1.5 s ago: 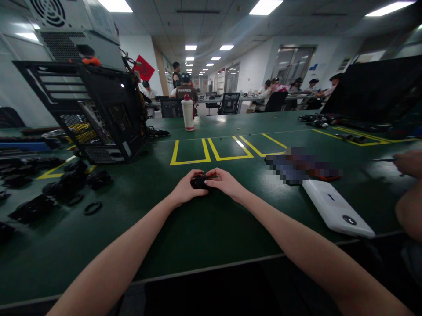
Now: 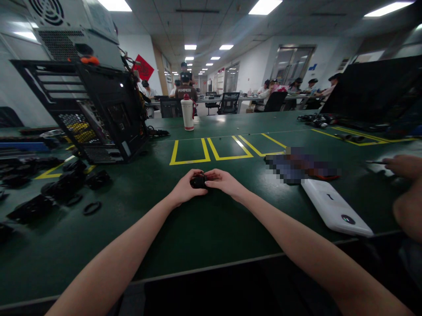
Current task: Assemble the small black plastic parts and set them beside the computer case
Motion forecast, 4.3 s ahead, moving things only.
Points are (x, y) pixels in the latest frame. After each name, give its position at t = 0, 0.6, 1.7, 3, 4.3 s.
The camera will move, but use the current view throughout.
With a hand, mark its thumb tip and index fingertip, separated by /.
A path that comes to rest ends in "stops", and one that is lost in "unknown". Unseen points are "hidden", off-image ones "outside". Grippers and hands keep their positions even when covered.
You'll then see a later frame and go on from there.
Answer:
right hand: (206, 185)/(204, 176) (207, 185)/(204, 176) (206, 185)/(203, 175) (206, 187)/(204, 177) (223, 187)/(221, 172)

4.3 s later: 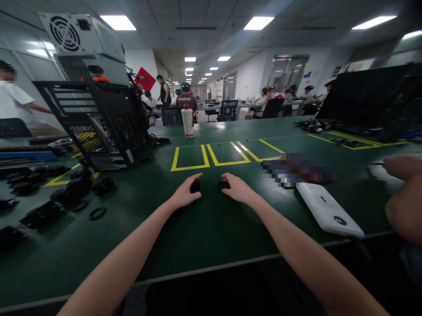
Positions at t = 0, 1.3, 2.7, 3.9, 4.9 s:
small black plastic housing: (195, 186) (200, 230) (63, 242) (200, 186) (199, 186)
small black plastic insert: (224, 185) hidden hidden (206, 185) hidden
left hand: (201, 194)/(203, 173) (209, 241)/(216, 225) (73, 241)/(84, 228) (209, 194)/(205, 177) (207, 195)/(204, 174)
right hand: (222, 191)/(220, 177) (243, 229)/(236, 214) (233, 222)/(223, 214) (207, 182)/(203, 181) (208, 189)/(205, 181)

